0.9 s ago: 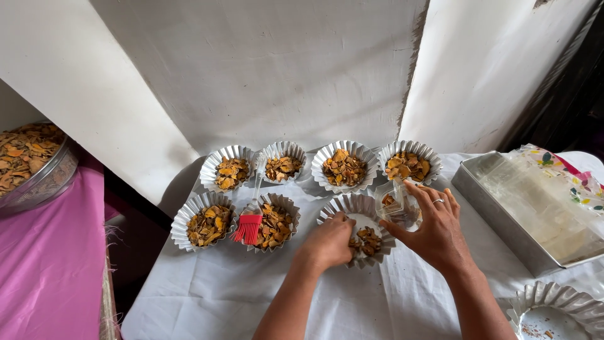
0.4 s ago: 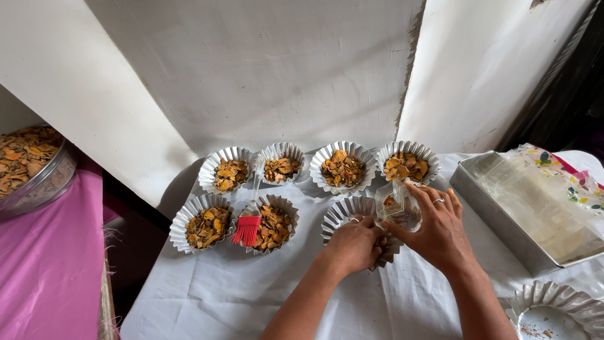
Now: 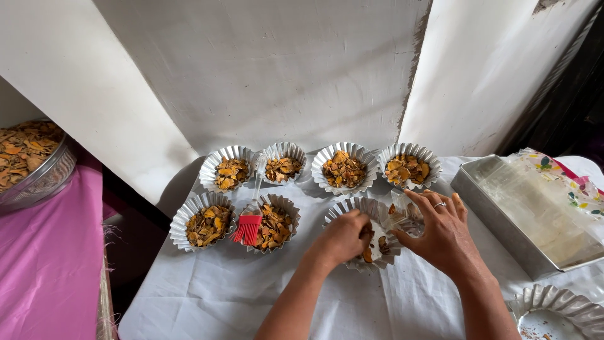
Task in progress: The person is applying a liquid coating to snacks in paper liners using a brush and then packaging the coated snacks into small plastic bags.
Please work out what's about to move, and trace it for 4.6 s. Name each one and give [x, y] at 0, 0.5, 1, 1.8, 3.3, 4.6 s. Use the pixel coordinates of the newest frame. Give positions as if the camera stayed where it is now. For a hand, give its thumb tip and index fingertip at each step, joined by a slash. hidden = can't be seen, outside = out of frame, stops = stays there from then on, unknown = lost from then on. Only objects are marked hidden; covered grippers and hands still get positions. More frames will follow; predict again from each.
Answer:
small clear plastic bag: [407, 214] [390, 221] [398, 219] [404, 213] [396, 219] [398, 217]
handful of brown snack chips: [366, 236] [361, 214] [384, 216] [359, 244] [370, 208] [384, 211]
left hand: [365, 236]/[368, 232] [375, 222]/[369, 201] [371, 216]/[387, 198] [347, 239]/[351, 234] [378, 215]/[372, 192] [361, 250]/[362, 241]
right hand: [393, 236]/[406, 190] [379, 243]/[389, 195] [383, 237]/[397, 194] [393, 233]/[412, 190] [380, 238]/[395, 194] [387, 240]/[400, 194]

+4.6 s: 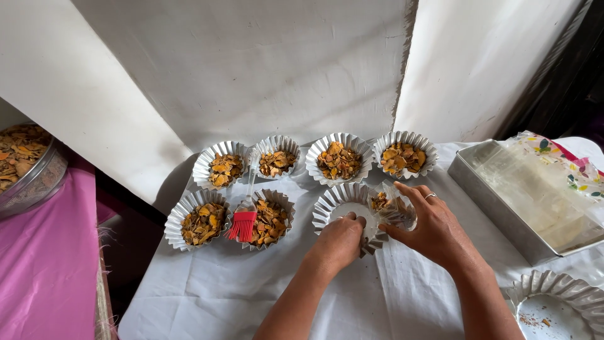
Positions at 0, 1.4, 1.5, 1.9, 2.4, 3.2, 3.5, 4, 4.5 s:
handful of brown snack chips: [380, 202] [378, 203] [378, 203] [380, 203] [373, 209] [394, 216] [400, 218] [398, 216] [401, 212]
left hand: [359, 242]/[360, 233] [351, 244]/[350, 236] [352, 238]/[350, 236] [353, 235]/[349, 237] [359, 206]/[361, 205] [375, 224]/[383, 211] [378, 226]/[383, 206] [392, 234]/[390, 217] [388, 223]/[389, 216]
right hand: [385, 232]/[396, 185] [385, 236]/[394, 185] [385, 236]/[395, 185] [384, 236]/[395, 185] [379, 241]/[386, 188] [380, 237]/[383, 180] [404, 202]/[393, 198] [404, 201]/[400, 201] [406, 199]/[404, 199]

